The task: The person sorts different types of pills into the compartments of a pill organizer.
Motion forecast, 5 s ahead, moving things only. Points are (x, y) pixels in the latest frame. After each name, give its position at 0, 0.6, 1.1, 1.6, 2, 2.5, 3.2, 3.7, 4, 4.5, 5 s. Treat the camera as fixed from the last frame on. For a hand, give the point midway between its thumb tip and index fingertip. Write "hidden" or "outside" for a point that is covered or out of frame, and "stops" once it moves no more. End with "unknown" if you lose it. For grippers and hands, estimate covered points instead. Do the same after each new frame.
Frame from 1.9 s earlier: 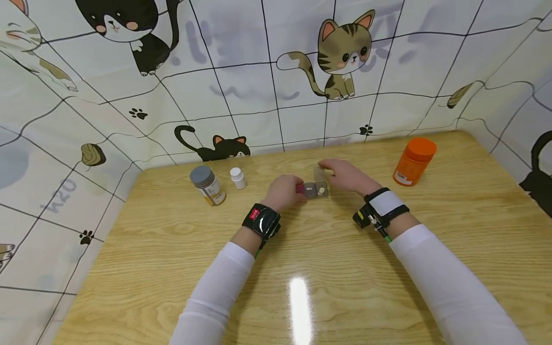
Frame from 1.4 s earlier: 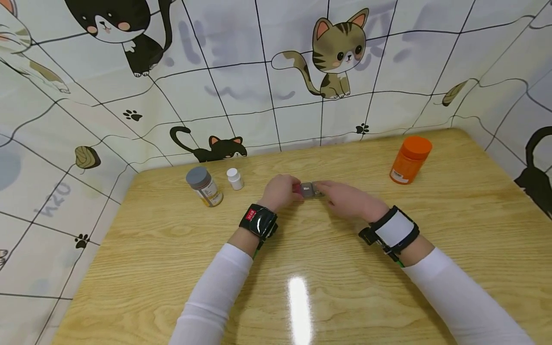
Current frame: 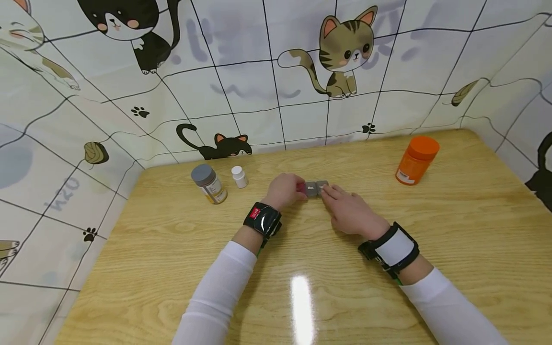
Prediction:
right hand: (331, 204) (327, 199) (316, 197) (317, 194) (315, 192) (315, 171) (318, 168) (344, 162) (351, 164) stops

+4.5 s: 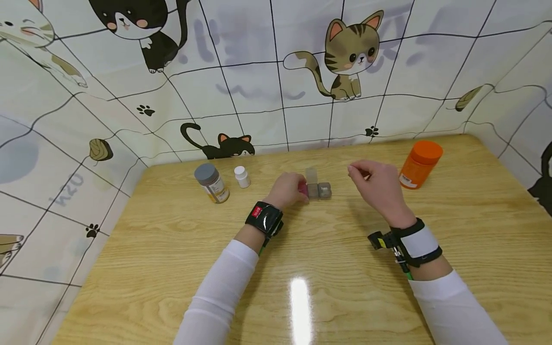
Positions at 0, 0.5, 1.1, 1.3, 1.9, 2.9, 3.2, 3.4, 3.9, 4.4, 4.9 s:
gray pill bottle with white and yellow label: (215, 187) (215, 187) (215, 187) (215, 187) (216, 187) (315, 214) stops
gray bottle cap with orange inside: (205, 172) (205, 172) (205, 172) (205, 172) (206, 173) (314, 196) (316, 198) (315, 198) (316, 199) stops
left hand: (311, 192) (306, 187) (214, 153) (200, 163) (218, 180) (323, 204) (324, 206) (323, 207) (324, 209) stops
right hand: (352, 168) (353, 170) (355, 173) (357, 174) (357, 177) (315, 196) (313, 198) (313, 198) (312, 198) (315, 199) (321, 193)

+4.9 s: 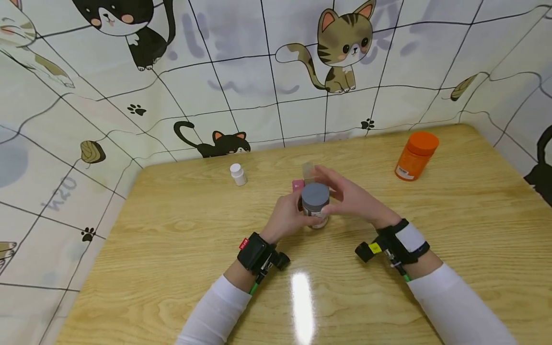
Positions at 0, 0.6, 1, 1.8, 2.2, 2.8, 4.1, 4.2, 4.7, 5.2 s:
gray bottle cap with orange inside: (316, 196) (315, 194) (316, 193) (316, 193) (323, 183) (405, 217) hidden hidden (406, 222) (406, 222)
left hand: (323, 207) (323, 208) (322, 206) (324, 207) (323, 208) (324, 208) (323, 208) (324, 209) (322, 208) (296, 185)
right hand: (317, 188) (315, 195) (316, 194) (318, 194) (324, 186) (405, 217) (377, 213) (354, 202) (317, 203) (317, 204)

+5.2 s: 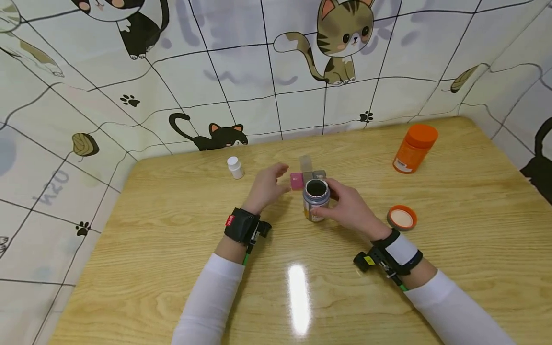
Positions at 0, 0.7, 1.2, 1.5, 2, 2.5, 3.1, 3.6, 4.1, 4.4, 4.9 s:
gray pill bottle with white and yellow label: (317, 201) (329, 180) (326, 169) (327, 170) (327, 167) (327, 162) (327, 161) (328, 162) (330, 171) (320, 203) (319, 217)
right hand: (315, 198) (327, 183) (329, 169) (326, 169) (325, 164) (321, 161) (319, 161) (321, 162) (327, 171) (323, 198) (321, 214)

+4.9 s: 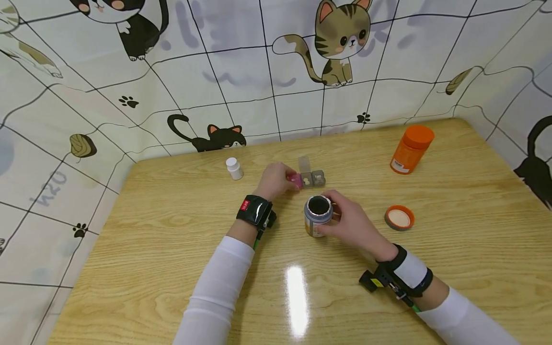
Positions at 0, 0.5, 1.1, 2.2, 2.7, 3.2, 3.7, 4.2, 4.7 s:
gray bottle cap with orange inside: (399, 218) (399, 218) (399, 218) (402, 218) (388, 209) (341, 199) (321, 204) (317, 208) (318, 207)
left hand: (301, 181) (299, 179) (329, 212) stops
right hand: (319, 214) (318, 214) (318, 213) (403, 224) (389, 212) (345, 199) (325, 204) (317, 210) (315, 211)

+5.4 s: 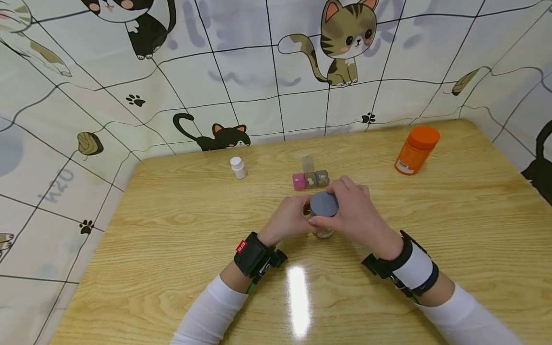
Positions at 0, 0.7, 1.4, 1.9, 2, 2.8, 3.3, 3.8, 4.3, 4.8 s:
gray pill bottle with white and yellow label: (323, 220) (324, 222) (324, 222) (325, 221) (325, 221) (324, 222) (325, 221) (325, 220) (327, 220) (400, 173)
gray bottle cap with orange inside: (323, 204) (325, 204) (325, 204) (325, 205) (326, 204) (325, 204) (326, 204) (326, 204) (328, 204) (411, 155)
left hand: (328, 220) (331, 218) (329, 221) (330, 218) (331, 217) (330, 221) (331, 218) (332, 217) (333, 220) (313, 205)
right hand: (323, 209) (327, 202) (326, 207) (326, 203) (327, 203) (328, 206) (324, 204) (325, 207) (328, 214) (400, 167)

